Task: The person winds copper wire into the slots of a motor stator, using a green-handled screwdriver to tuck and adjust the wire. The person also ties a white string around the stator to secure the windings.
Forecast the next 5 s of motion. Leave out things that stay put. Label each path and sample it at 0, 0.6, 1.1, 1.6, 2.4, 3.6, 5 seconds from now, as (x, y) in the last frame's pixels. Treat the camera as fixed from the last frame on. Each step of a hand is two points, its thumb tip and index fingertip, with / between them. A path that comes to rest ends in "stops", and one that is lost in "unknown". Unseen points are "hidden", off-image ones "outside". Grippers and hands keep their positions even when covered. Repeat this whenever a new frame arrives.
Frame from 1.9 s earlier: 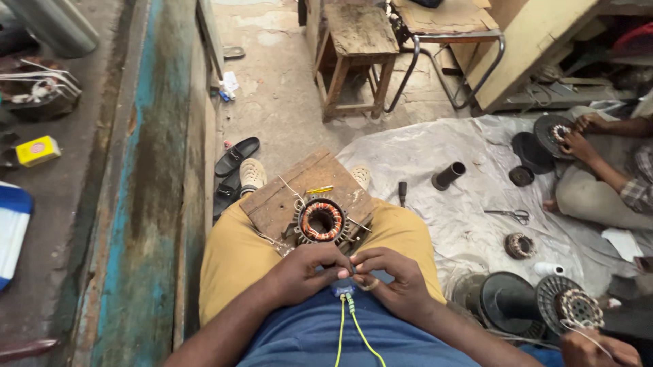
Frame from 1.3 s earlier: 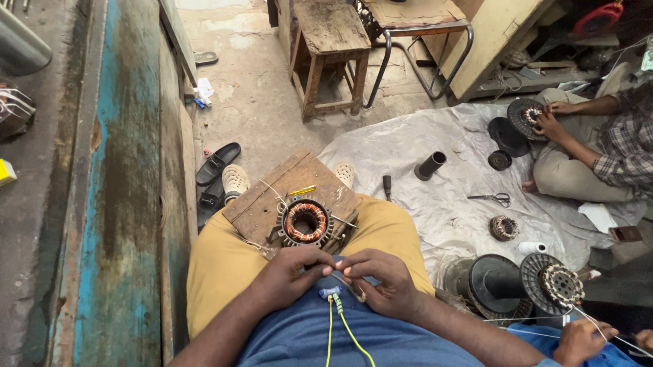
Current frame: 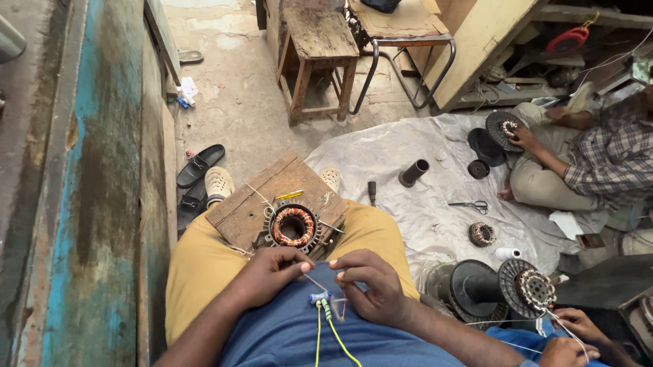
thin tan wire: (326, 292) (322, 291) (343, 268) (332, 261) (314, 281) (339, 280) (330, 275)
left hand: (308, 267)/(310, 270) (307, 271)/(308, 264) (308, 265)/(301, 258) (294, 265)/(284, 264) (279, 254)/(272, 253) (311, 259)/(314, 252) (293, 243)/(288, 236)
right hand: (340, 280)/(343, 275) (336, 274)/(336, 269) (345, 256)/(347, 250) (341, 258)/(342, 255) (333, 270)/(337, 267) (335, 267)/(340, 262) (336, 275)/(338, 271)

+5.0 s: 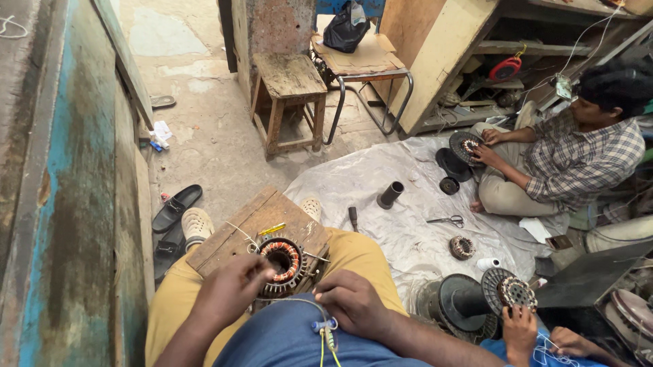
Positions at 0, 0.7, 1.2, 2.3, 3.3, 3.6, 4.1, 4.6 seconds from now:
left hand: (274, 277)/(268, 270) (282, 277)/(272, 276) (275, 279)/(274, 273) (280, 289)/(283, 286) (281, 289)/(286, 282) (281, 288)/(285, 283) (280, 284)/(284, 273) (291, 305)/(303, 284)

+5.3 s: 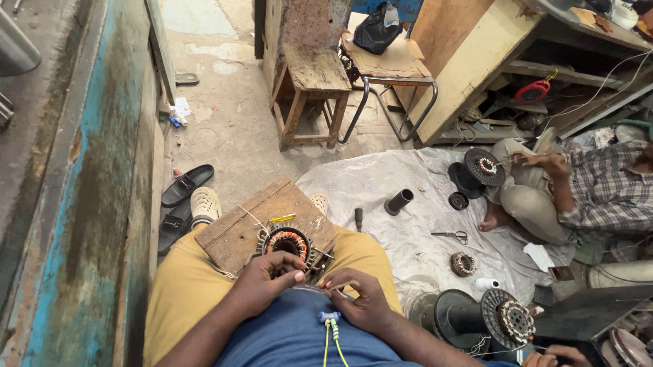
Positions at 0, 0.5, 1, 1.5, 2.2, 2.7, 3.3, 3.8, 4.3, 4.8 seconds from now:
thin tan wire: (326, 292) (335, 294) (337, 298) (330, 302) (316, 304) (320, 301) stops
left hand: (302, 276)/(303, 270) (307, 287)/(306, 279) (306, 288)/(303, 284) (297, 275)/(288, 276) (288, 268)/(281, 269) (288, 268)/(279, 271) (282, 275)/(277, 275) (282, 274)/(283, 271) stops
right hand: (329, 292)/(331, 289) (325, 296)/(324, 292) (316, 300)/(319, 294) (312, 311)/(318, 303) (314, 316)/(312, 311) (324, 303)/(319, 297) (323, 299)/(322, 294) stops

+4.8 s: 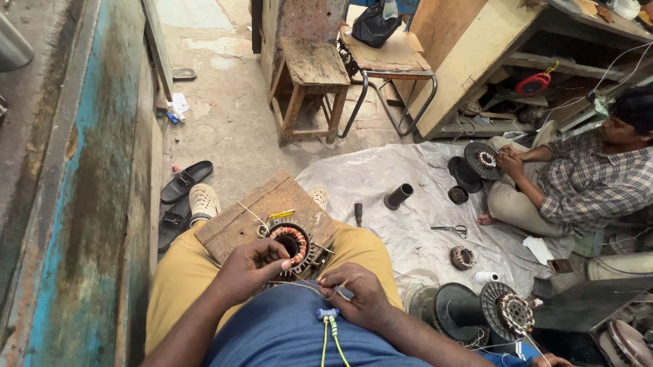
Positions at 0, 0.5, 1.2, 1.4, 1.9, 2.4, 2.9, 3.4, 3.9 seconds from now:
thin tan wire: (322, 292) (324, 291) (326, 282) (327, 282) (326, 287) (331, 276) (346, 258) (336, 267) (317, 255)
white string: hidden hidden hidden hidden hidden hidden hidden (303, 260) (173, 246)
left hand: (288, 266)/(287, 262) (291, 269)/(289, 266) (296, 274)/(294, 271) (297, 276)/(294, 271) (298, 272)/(293, 270) (302, 268)/(298, 265) (323, 286)/(330, 256) (289, 267)/(286, 262) (169, 254)/(152, 250)
right hand: (323, 291)/(327, 285) (324, 290)/(326, 283) (324, 286)/(324, 277) (324, 284)/(322, 273) (327, 285)/(321, 274) (328, 282)/(325, 274) (339, 264)/(339, 258) (357, 245)/(358, 241) (352, 241)/(353, 240)

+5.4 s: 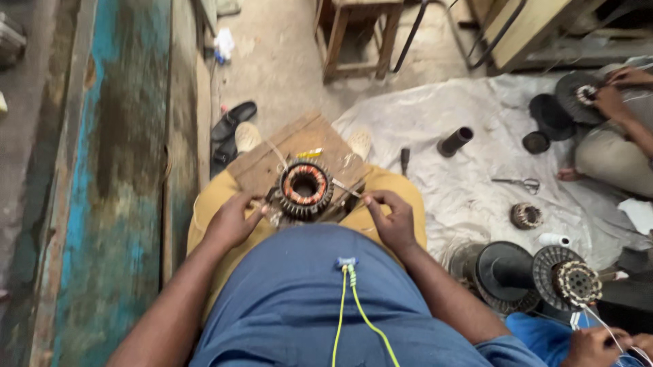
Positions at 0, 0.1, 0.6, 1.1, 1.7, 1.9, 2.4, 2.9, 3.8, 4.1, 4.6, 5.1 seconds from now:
thin tan wire: (355, 202) (351, 199) (363, 231) (363, 233) (364, 230) (362, 232) stops
white string: (198, 209) (197, 218) (204, 228) (203, 224) (200, 217) stops
left hand: (264, 210)/(259, 197) (267, 209)/(260, 197) (278, 220)/(269, 209) (275, 213)/(267, 209) (292, 192)/(295, 186) (293, 193)/(292, 185) (294, 196)/(297, 184) (305, 193)/(301, 182) (305, 194)/(308, 174) (306, 196)/(309, 173) (306, 191)/(303, 180) (303, 193)/(303, 181)

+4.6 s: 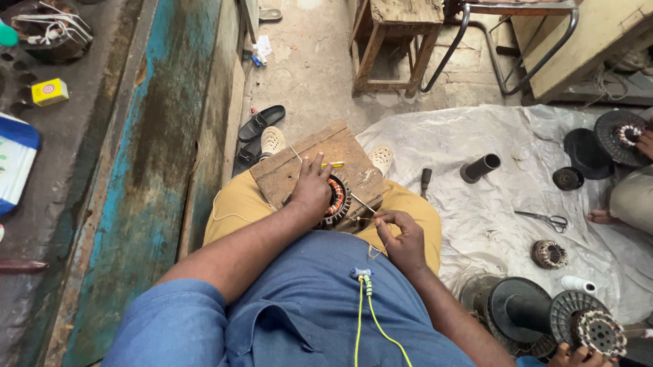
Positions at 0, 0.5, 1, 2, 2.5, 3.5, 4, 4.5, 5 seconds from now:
left hand: (323, 198)/(321, 187) (320, 199)/(321, 188) (302, 167)/(298, 168) (321, 195)/(313, 191) (320, 192)/(322, 184) (322, 199)/(323, 186) (310, 205)/(324, 184) (316, 199)/(323, 185) (316, 200)/(320, 188)

